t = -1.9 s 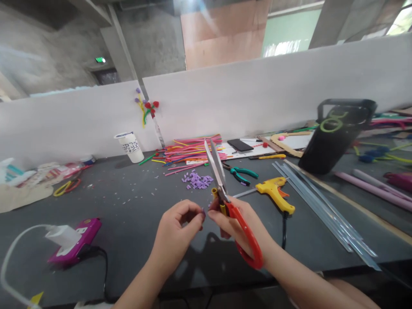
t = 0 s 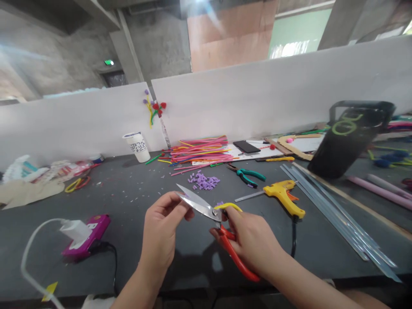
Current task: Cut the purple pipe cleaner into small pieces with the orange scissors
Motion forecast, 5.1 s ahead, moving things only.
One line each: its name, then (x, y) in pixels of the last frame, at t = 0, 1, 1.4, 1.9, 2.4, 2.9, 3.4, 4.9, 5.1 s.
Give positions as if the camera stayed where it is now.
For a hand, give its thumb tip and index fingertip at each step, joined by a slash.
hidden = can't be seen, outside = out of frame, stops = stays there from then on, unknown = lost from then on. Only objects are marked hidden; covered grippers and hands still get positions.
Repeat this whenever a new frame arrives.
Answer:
orange-handled scissors: (220, 218) (221, 217) (221, 216) (219, 216) (228, 210) (231, 198) (236, 194) (223, 216) (222, 216)
small purple pipe cleaner piece: (185, 198) (184, 196) (189, 199) (187, 200) (197, 202) (221, 223) (224, 222) (189, 197) (185, 196)
left hand: (188, 201)/(190, 203) (186, 199)/(185, 199) (189, 201)/(189, 202) (190, 202)/(192, 204) (198, 206)/(197, 208) (222, 219)/(225, 227) (223, 218)/(226, 226) (195, 199)/(197, 203) (190, 199)/(190, 197)
right hand: (216, 227)/(223, 222) (213, 226)/(226, 228) (212, 228)/(225, 224) (212, 230)/(225, 225) (218, 219)/(228, 226) (221, 217)/(223, 219) (225, 214)/(227, 217) (214, 239)/(226, 223) (215, 236)/(225, 221)

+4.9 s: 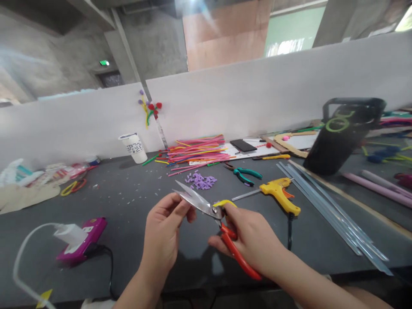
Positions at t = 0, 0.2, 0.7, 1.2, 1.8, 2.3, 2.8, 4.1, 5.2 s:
orange-handled scissors: (219, 216) (218, 216) (218, 218) (217, 218) (216, 218) (220, 218) (229, 196) (242, 181) (237, 188)
small purple pipe cleaner piece: (184, 197) (180, 197) (180, 197) (180, 198) (178, 198) (184, 194) (218, 218) (215, 205) hidden
left hand: (190, 200)/(192, 203) (185, 200)/(185, 198) (184, 200)/(185, 197) (184, 200)/(186, 199) (183, 199)/(185, 196) (184, 198)/(183, 196) (219, 220)/(218, 224) (215, 205)/(217, 210) (188, 184)/(186, 179)
right hand: (210, 239)/(222, 222) (211, 236)/(222, 221) (212, 232)/(223, 225) (209, 233)/(223, 225) (208, 232)/(222, 226) (207, 234)/(217, 232) (219, 212)/(221, 215) (230, 190)/(236, 195) (231, 197)/(237, 200)

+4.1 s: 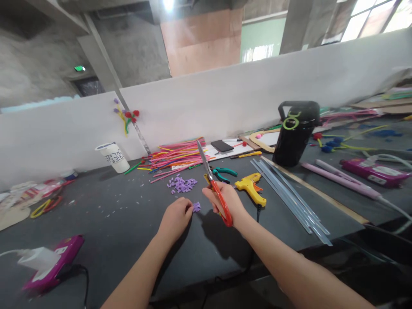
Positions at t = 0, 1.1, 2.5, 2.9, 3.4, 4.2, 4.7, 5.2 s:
orange-handled scissors: (212, 182) (209, 188) (197, 198) (198, 201) (195, 210) (193, 214) stops
small purple pipe cleaner piece: hidden (168, 188) (188, 215) (189, 216) (161, 202) (152, 202) stops
left hand: (193, 207)/(196, 211) (169, 189)/(167, 185) (188, 223)/(190, 227) (188, 221)/(190, 222) (164, 204)/(163, 205) (156, 203)/(155, 201) stops
right hand: (202, 191)/(208, 195) (204, 197)/(209, 200) (186, 215)/(190, 216) (189, 215)/(191, 218) (191, 227)/(194, 220) (191, 225)/(201, 216) stops

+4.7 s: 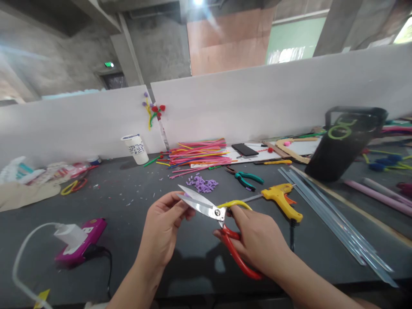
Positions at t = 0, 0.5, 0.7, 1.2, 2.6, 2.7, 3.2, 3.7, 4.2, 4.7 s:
orange-handled scissors: (221, 216) (220, 216) (220, 216) (219, 217) (231, 207) (232, 204) (227, 208) (229, 206) (220, 217) (220, 217)
small purple pipe cleaner piece: (184, 197) (183, 196) (183, 196) (182, 196) (214, 216) (217, 219) (218, 219) (206, 206) (187, 200) (187, 199)
left hand: (190, 199)/(189, 198) (190, 198)/(189, 198) (190, 199)/(189, 198) (190, 199)/(188, 200) (215, 218)/(215, 222) (221, 222)/(221, 228) (220, 223)/(221, 223) (208, 211)/(208, 212) (192, 201)/(192, 200) (191, 204)/(191, 200)
right hand: (218, 230)/(229, 220) (218, 228)/(229, 221) (218, 228)/(229, 221) (216, 229)/(229, 224) (221, 218)/(221, 220) (220, 217)/(219, 219) (224, 224)/(224, 224) (218, 219)/(225, 217) (213, 231)/(228, 222) (218, 228)/(229, 223)

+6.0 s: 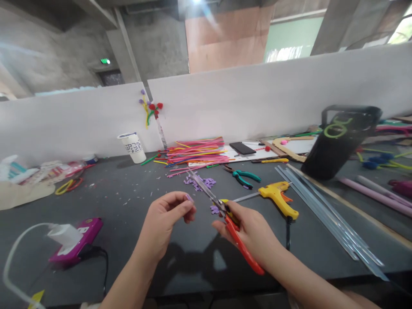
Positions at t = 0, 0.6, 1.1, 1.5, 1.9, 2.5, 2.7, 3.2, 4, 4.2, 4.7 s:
small purple pipe cleaner piece: (189, 197) (218, 226) (217, 222) (192, 200) (186, 200) (186, 198) (186, 198) (186, 196) (189, 206) (189, 203) (189, 202)
left hand: (193, 201)/(193, 203) (218, 232)/(223, 234) (213, 227)/(221, 228) (194, 202)/(194, 203) (190, 202)/(189, 199) (189, 203)/(190, 200) (189, 203)/(191, 201) (189, 200)/(189, 199) (193, 204)/(195, 206) stops
right hand: (214, 222)/(225, 223) (222, 227)/(222, 226) (219, 221)/(220, 221) (213, 229)/(226, 218) (212, 230)/(226, 221) (214, 227)/(227, 223) (213, 227)/(226, 223) (215, 224)/(232, 226) (210, 229)/(223, 220) stops

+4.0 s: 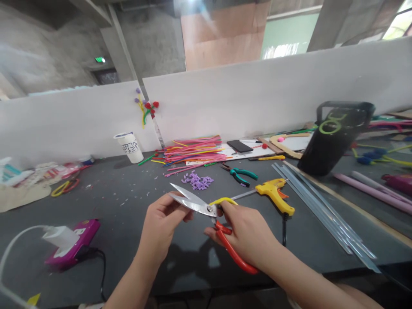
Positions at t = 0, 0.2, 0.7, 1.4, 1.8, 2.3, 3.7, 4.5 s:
orange-handled scissors: (214, 214) (214, 213) (214, 214) (228, 197) (223, 200) (224, 197) (216, 214) (215, 214)
small purple pipe cleaner piece: (185, 205) (185, 202) (185, 202) (212, 217) (214, 222) (213, 217) (183, 199) (181, 199)
left hand: (189, 204)/(191, 205) (188, 205)/(189, 205) (188, 205)/(190, 207) (213, 222)/(212, 227) (216, 226)/(216, 229) (212, 221)/(217, 226) (187, 201)/(189, 201) (185, 201)/(186, 200)
right hand: (207, 228)/(219, 218) (207, 228)/(219, 218) (208, 226)/(220, 221) (215, 213)/(215, 214) (216, 220)/(217, 221) (211, 213)/(215, 215) (208, 228)/(221, 219) (210, 225)/(223, 222)

